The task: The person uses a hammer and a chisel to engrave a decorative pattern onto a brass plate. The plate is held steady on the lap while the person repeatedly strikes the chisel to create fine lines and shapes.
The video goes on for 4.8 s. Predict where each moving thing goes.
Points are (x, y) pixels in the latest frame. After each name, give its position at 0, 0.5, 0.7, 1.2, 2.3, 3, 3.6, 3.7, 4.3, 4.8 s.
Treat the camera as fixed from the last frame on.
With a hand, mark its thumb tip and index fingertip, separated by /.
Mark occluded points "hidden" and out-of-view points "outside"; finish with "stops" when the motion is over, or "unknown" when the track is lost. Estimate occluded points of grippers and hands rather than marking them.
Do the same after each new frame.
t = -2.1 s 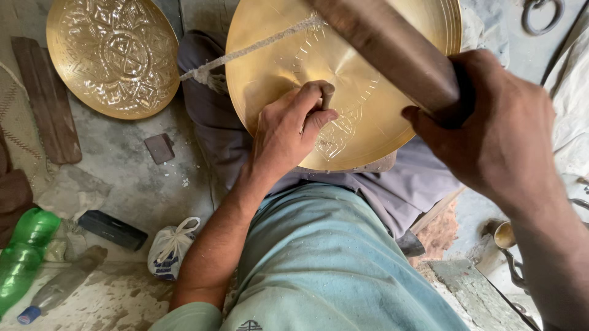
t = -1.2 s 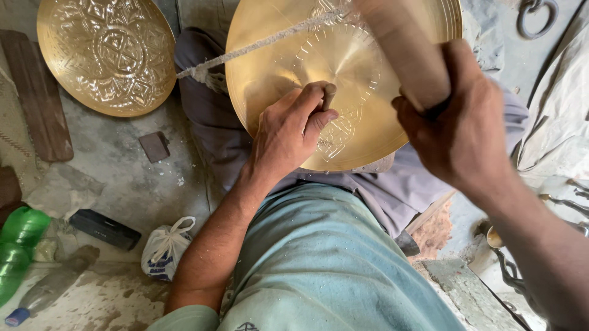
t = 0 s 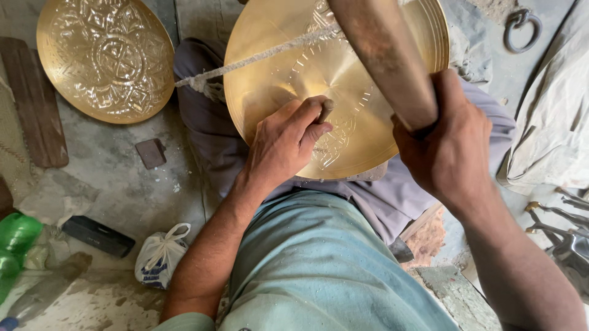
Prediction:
wooden mallet stick: (394, 66) (367, 90) (370, 90) (386, 85) (405, 77) (355, 80) (406, 80) (428, 83) (358, 106) (385, 86)
small metal chisel: (324, 111) (324, 112) (323, 112) (323, 112) (321, 111) (319, 109) (317, 118) (318, 117) (314, 124) (321, 116)
right hand: (403, 117)/(428, 89) (408, 118)/(419, 94) (405, 121)/(417, 95) (405, 117)/(421, 90) (385, 111)/(418, 91) (405, 116)/(413, 91) (392, 128)/(433, 86) (386, 120)/(429, 95) (409, 128)/(412, 102) (395, 121)/(415, 94)

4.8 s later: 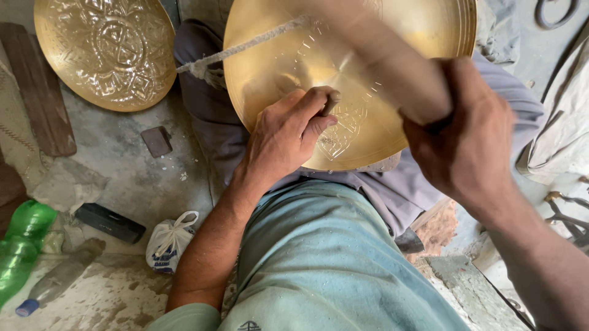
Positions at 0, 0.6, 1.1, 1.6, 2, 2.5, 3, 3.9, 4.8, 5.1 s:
wooden mallet stick: (400, 69) (366, 90) (364, 87) (364, 87) (499, 88) (513, 117) (448, 92) (439, 102) (492, 91) (443, 103)
small metal chisel: (329, 103) (325, 113) (325, 110) (327, 106) (264, 95) (334, 101) (341, 100) (342, 106) (346, 106) (347, 105)
left hand: (334, 121)/(331, 95) (336, 119)/(332, 100) (336, 119)/(327, 100) (330, 117)/(325, 101) (289, 110)/(271, 88) (335, 122)/(339, 94) (340, 121)/(343, 93) (343, 123)/(345, 99) stops
right hand: (410, 108)/(433, 78) (429, 111)/(427, 85) (423, 113)/(427, 93) (425, 124)/(431, 107) (434, 151)/(456, 141) (469, 156)/(522, 114) (485, 130)/(481, 80) (472, 114)/(456, 82) (448, 140)/(470, 95) (474, 133)/(467, 93)

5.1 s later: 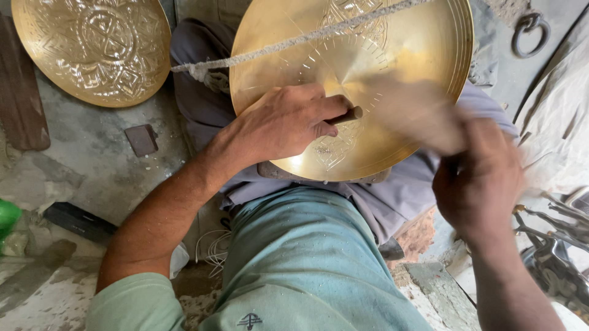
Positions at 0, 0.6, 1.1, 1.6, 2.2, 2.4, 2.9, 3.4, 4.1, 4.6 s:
wooden mallet stick: (433, 121) (429, 121) (443, 122) (452, 117) (508, 126) (466, 127) (417, 139) (482, 158) (468, 95) (453, 105)
small metal chisel: (343, 117) (345, 116) (347, 113) (349, 110) (347, 112) (346, 112) (345, 115) (309, 84) (335, 99) (334, 106)
left hand: (338, 134)/(345, 112) (337, 134)/(344, 111) (343, 130)/(351, 106) (341, 126)/(353, 101) (339, 127)/(349, 101) (338, 127)/(352, 102) (337, 127)/(341, 109) (321, 107)/(317, 74) (337, 116)/(337, 91) (337, 118)/(337, 94)
right hand: (459, 151)/(455, 113) (468, 158)/(459, 124) (483, 148)/(473, 117) (488, 157)/(478, 113) (459, 149)/(499, 106) (457, 164)/(470, 127) (442, 177)/(447, 137) (436, 178)/(460, 169) (478, 111)/(499, 75) (483, 105)/(477, 89)

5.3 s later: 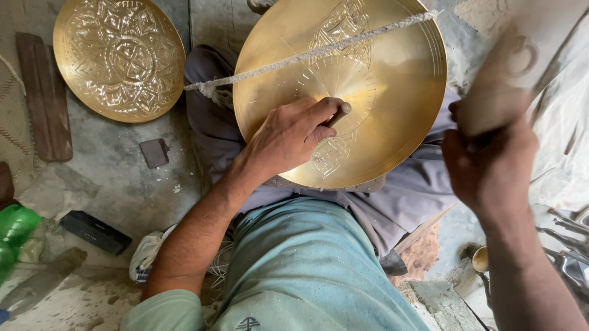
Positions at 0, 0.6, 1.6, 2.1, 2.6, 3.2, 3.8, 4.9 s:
wooden mallet stick: (504, 87) (448, 119) (451, 115) (440, 123) (437, 126) (466, 127) (422, 145) (465, 195)
small metal chisel: (336, 116) (337, 118) (324, 109) (328, 121) (328, 119) (336, 119) (332, 124) (350, 130)
left hand: (334, 133)/(341, 107) (336, 134)/(341, 107) (325, 125)/(326, 99) (325, 138)/(334, 113) (325, 136)/(335, 111) (330, 134)/(344, 108) (329, 138)/(339, 115) (336, 142)/(358, 117)
right hand: (455, 125)/(471, 96) (475, 122)/(468, 103) (473, 150)/(480, 116) (454, 149)/(466, 120) (454, 147)/(459, 116) (457, 151)/(482, 121) (442, 165)/(447, 134) (414, 203)/(454, 181)

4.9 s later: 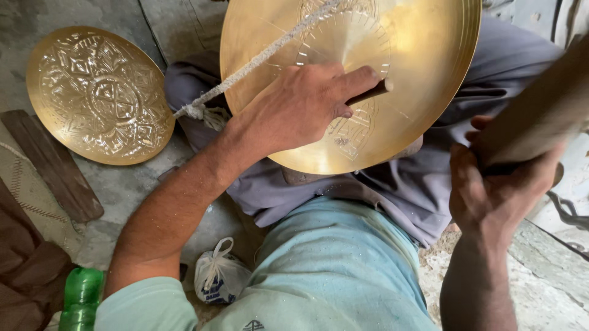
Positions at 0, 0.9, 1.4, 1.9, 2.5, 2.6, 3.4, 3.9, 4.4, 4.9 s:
wooden mallet stick: (529, 124) (494, 130) (506, 139) (444, 127) (467, 136) (491, 133) (511, 110) (447, 108) (511, 102) (440, 125)
small metal chisel: (366, 93) (370, 98) (369, 102) (368, 103) (370, 105) (370, 107) (346, 104) (343, 105) (341, 105) (336, 109)
left hand: (354, 112)/(372, 76) (349, 116)/(378, 83) (345, 116)/(378, 89) (344, 117)/(376, 90) (339, 114)/(378, 92) (338, 116)/(378, 90) (339, 123)/(351, 89) (337, 124)/(349, 91) (332, 125)/(346, 92) (334, 126)/(343, 95)
right hand: (464, 150)/(510, 112) (455, 156)/(495, 125) (451, 155)/(520, 108) (455, 156)/(470, 117) (441, 164)/(463, 126) (451, 156)/(498, 130) (487, 149)/(516, 120) (476, 122)/(477, 82) (472, 129)/(504, 92) (479, 146)/(475, 109)

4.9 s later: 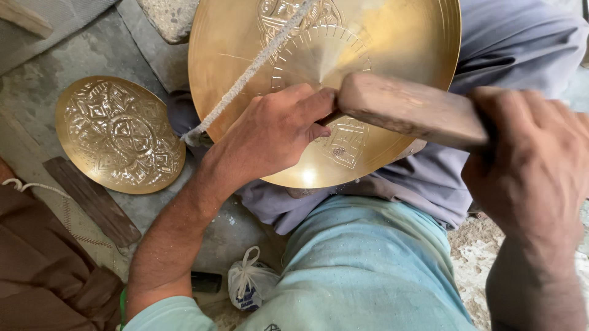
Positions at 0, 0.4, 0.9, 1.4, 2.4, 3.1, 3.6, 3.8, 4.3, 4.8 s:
wooden mallet stick: (442, 118) (442, 119) (441, 124) (516, 95) (529, 53) outside outside outside outside (502, 65)
small metal chisel: (329, 118) (334, 114) (337, 112) (195, 203) (357, 95) (366, 102) (371, 102) (372, 102) (375, 102) (375, 107)
left hand: (331, 134)/(334, 103) (328, 132)/(343, 96) (328, 128)/(343, 98) (220, 193)/(188, 188) (366, 111)/(362, 82) (373, 119)/(372, 94) (375, 121)/(374, 92) (375, 121)/(374, 93) (376, 121)/(378, 91) (377, 124)/(383, 94)
right hand: (490, 134)/(477, 98) (477, 148)/(487, 120) (471, 154)/(476, 120) (482, 100)/(495, 96) (498, 103)/(534, 59) (516, 41)/(520, 22) (511, 50)/(512, 36) (488, 56)/(499, 49) (523, 62)/outside (519, 53)/(510, 14)

